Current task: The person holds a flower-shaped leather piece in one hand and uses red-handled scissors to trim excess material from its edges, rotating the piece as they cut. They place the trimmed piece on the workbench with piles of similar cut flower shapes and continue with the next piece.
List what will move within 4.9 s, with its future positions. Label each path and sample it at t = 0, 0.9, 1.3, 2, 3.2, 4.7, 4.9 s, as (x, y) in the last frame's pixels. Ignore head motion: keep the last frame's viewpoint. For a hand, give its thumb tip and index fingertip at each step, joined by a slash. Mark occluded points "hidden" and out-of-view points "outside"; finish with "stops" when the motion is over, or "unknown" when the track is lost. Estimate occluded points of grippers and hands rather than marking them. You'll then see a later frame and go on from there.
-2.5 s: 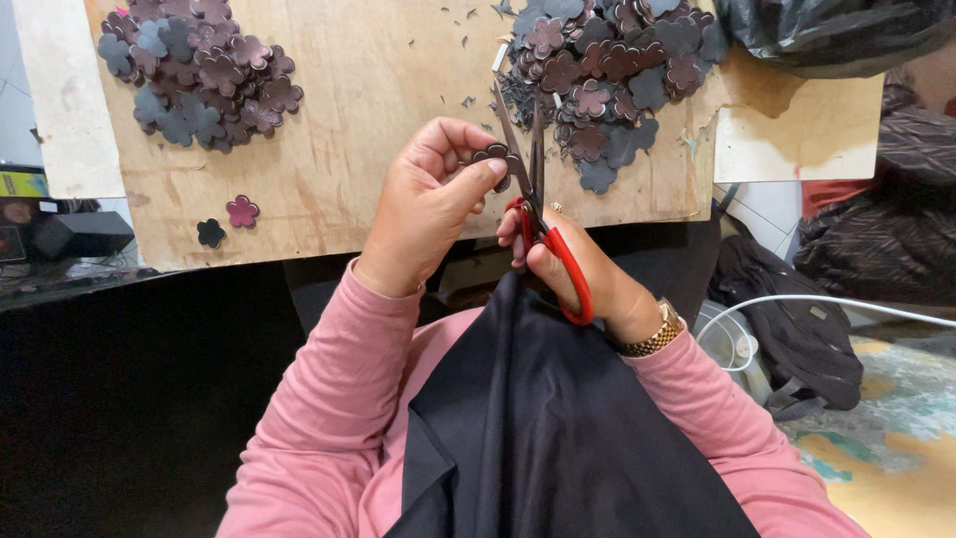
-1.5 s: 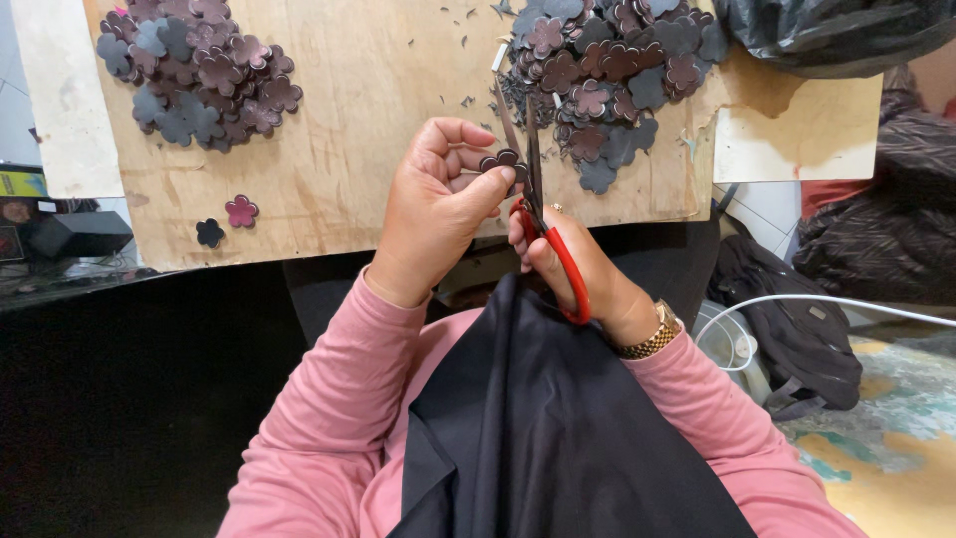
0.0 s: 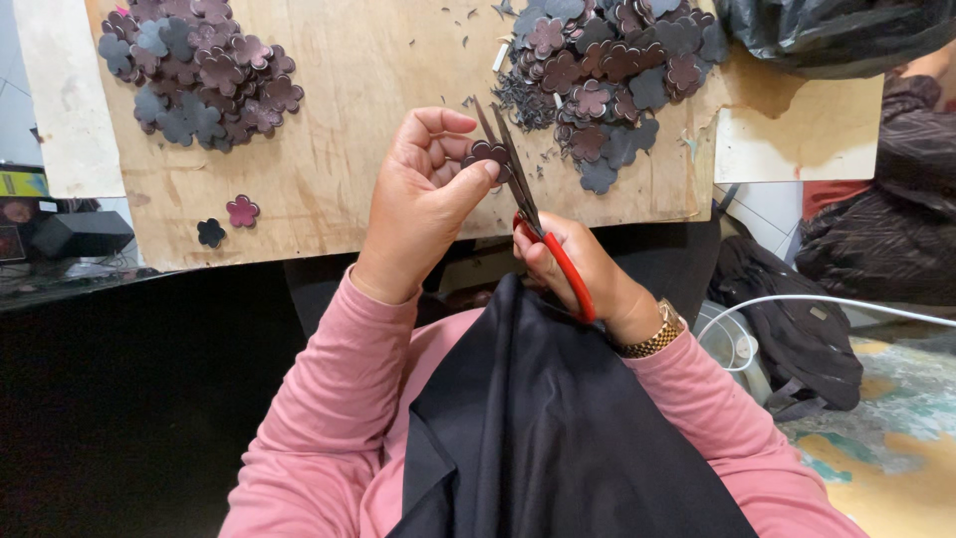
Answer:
red-handled scissors: (535, 223) (547, 212) (546, 203) (532, 206) (547, 215) (536, 216) (535, 217)
dark brown leather flower: (487, 160) (484, 152) (488, 144) (482, 128) (529, 186) (505, 180) (503, 180)
left hand: (490, 167)/(469, 125) (483, 160)/(467, 114) (478, 149)/(472, 137) (474, 139)/(465, 130) (519, 173)/(521, 170) (503, 174)/(491, 148) (504, 176)/(485, 149)
right hand: (529, 250)/(523, 257) (554, 250)/(520, 239) (554, 231)/(521, 236) (535, 234)/(510, 237) (544, 262)/(511, 225) (543, 257)/(505, 231) (537, 257)/(507, 233)

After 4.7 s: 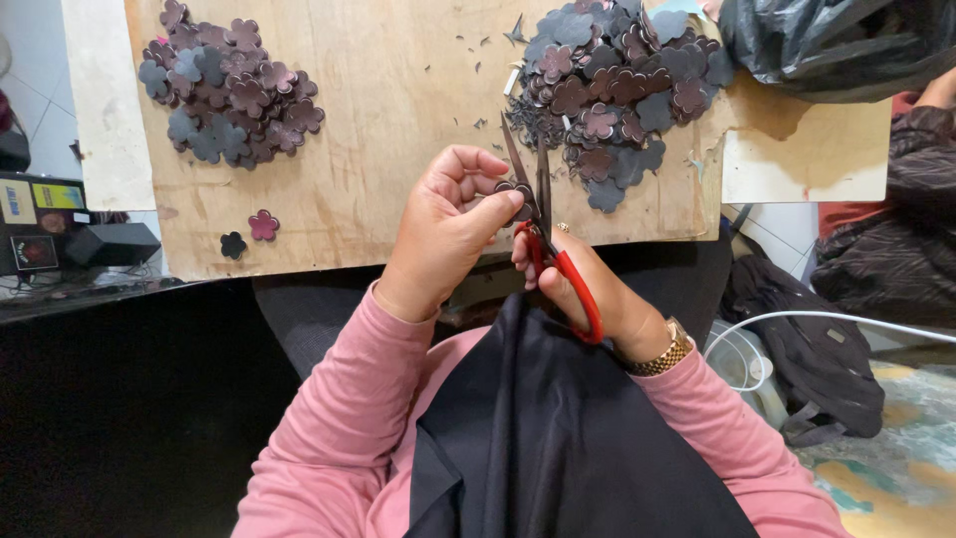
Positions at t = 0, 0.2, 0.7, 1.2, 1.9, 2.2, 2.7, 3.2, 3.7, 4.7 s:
dark brown leather flower: (514, 200) (512, 201) (508, 202) (505, 195) (501, 192) (500, 193) (503, 180) (513, 185) (517, 184) (502, 175)
left hand: (512, 195)/(501, 170) (513, 197)/(495, 171) (512, 198)/(491, 172) (508, 193)/(492, 155) (508, 192)/(490, 142) (507, 192)/(492, 146) (512, 190)/(501, 147) (520, 192)/(509, 148) (525, 193)/(509, 150) (507, 188)/(487, 139)
right hand: (550, 277)/(514, 250) (544, 276)/(516, 252) (542, 271)/(527, 270) (542, 269)/(532, 268) (542, 273)/(532, 270) (542, 267)/(534, 271) (537, 260)/(535, 267) (549, 272)/(529, 264) (553, 267)/(525, 259) (544, 272)/(533, 275)

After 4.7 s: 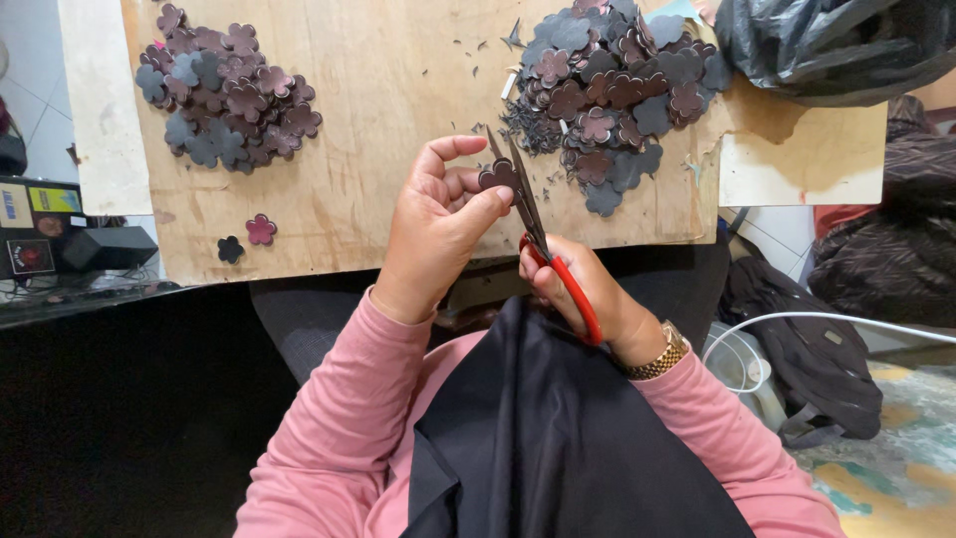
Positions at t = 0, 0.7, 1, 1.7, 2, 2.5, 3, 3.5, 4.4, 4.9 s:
red-handled scissors: (538, 236) (539, 233) (537, 235) (535, 242) (536, 237) (550, 239) (541, 239) (546, 241) (545, 239) (587, 207)
dark brown leather flower: (499, 179) (502, 175) (500, 179) (498, 187) (503, 190) (502, 181) (509, 175) (521, 196) (522, 199) (507, 182)
left hand: (504, 192)/(484, 143) (505, 189)/(482, 141) (500, 194)/(478, 142) (497, 200)/(480, 150) (502, 203)/(483, 152) (499, 196)/(482, 150) (507, 191)/(485, 146) (520, 210)/(502, 161) (514, 211)/(503, 167) (504, 189)/(506, 175)
right hand: (541, 276)/(530, 278) (541, 271)/(533, 275) (537, 272)/(534, 276) (532, 277)/(529, 272) (537, 283)/(530, 270) (568, 279)/(532, 272) (547, 284)/(507, 255) (550, 287)/(519, 257) (554, 288)/(521, 250) (555, 238)/(546, 223)

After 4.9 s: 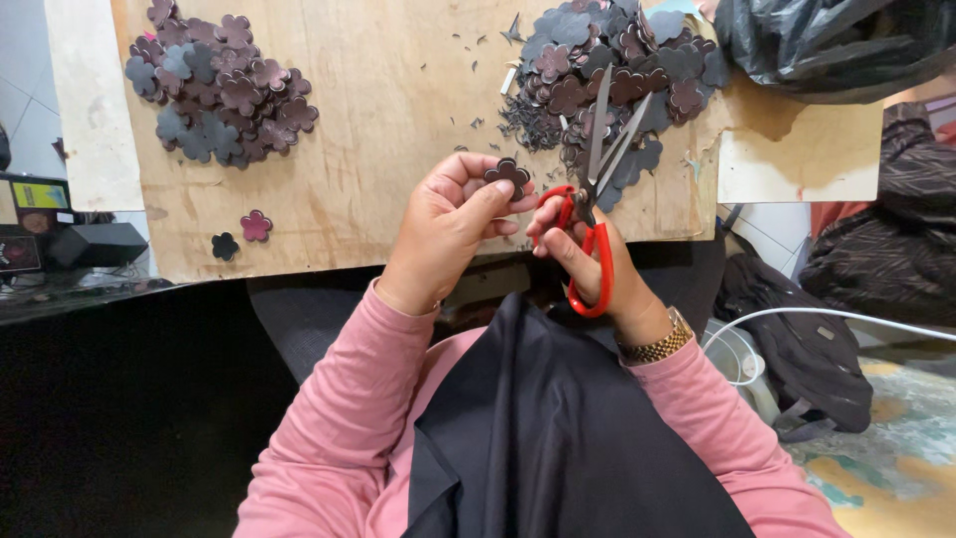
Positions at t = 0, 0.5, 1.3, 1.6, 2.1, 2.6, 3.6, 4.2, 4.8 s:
red-handled scissors: (586, 203) (638, 167) (646, 158) (648, 156) (653, 175) (734, 153) (726, 149) stops
dark brown leather flower: (506, 178) (489, 162) (400, 137) hidden hidden hidden hidden hidden hidden
dark brown leather flower: hidden hidden hidden hidden hidden hidden (528, 85) (537, 102) (541, 99)
left hand: (503, 186)/(505, 171) (432, 151)/(488, 131) (392, 129)/(396, 121) (297, 79)/(190, 69) (540, 188)/(478, 110) (605, 157)/(593, 90) (527, 90)/(530, 40) (532, 87)/(547, 63) (548, 97)/(540, 52)
right hand: (554, 235)/(544, 219) (642, 172)/(583, 183) (646, 149)/(594, 165) (645, 147)/(595, 161) (668, 177)/(597, 187) (747, 145)/(670, 146) (701, 139)/(663, 144) (697, 138)/(659, 149) (690, 139)/(655, 150)

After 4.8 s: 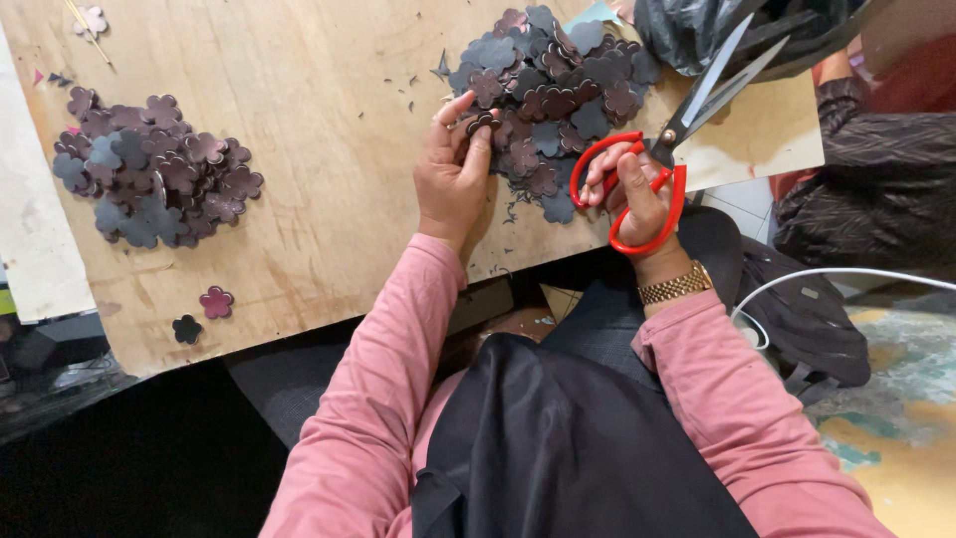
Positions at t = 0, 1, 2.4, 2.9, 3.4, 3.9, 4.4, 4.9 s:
red-handled scissors: (663, 145) (493, 106) (609, 118) (561, 196) (528, 243) (523, 243) (520, 236) (519, 234)
dark brown leather flower: (481, 126) hidden (510, 185) (476, 178) (488, 181) (493, 181) (492, 178) (493, 171)
left hand: (488, 123)/(471, 82) (499, 121)/(486, 96) (468, 199)/(463, 151) (466, 190)/(463, 171) (479, 204)/(461, 176) (487, 206)/(467, 182) (487, 203)/(464, 180) (489, 196)/(473, 179)
right hand: (630, 141)/(600, 156) (496, 128)/(533, 99) (536, 184)/(554, 160) (518, 248)/(517, 220) (499, 311)/(487, 256) (497, 308)/(486, 245) (524, 283)/(499, 274) (522, 269)/(497, 277)

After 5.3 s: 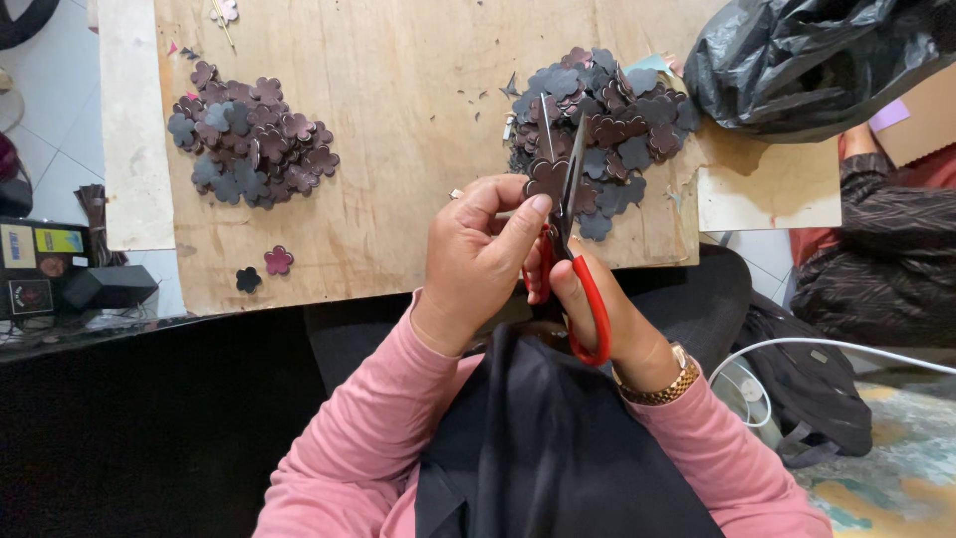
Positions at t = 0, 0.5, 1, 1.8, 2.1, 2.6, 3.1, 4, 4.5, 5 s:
red-handled scissors: (560, 238) (555, 251) (553, 255) (552, 256) (549, 255) (551, 256) (553, 254) (555, 246) (628, 177) (615, 173)
dark brown leather flower: (547, 181) (526, 182) (530, 198) (527, 204) (526, 205) (529, 204) (531, 191) (537, 198) (546, 196) (521, 205)
left hand: (540, 202)/(543, 198) (514, 196)/(519, 200) (520, 214)/(512, 222) (520, 217)/(505, 225) (520, 215)/(505, 223) (521, 218)/(511, 223) (521, 209)/(526, 216) (529, 216)/(533, 223) (539, 218)/(538, 211) (517, 228)/(518, 227)
right hand: (568, 271)/(531, 273) (566, 289)/(531, 281) (556, 297)/(534, 285) (564, 298)/(547, 299) (563, 293)/(539, 297) (560, 287)/(533, 292) (567, 301)/(519, 279) (567, 292)/(529, 276) (574, 200)/(561, 201) (560, 201)/(551, 207)

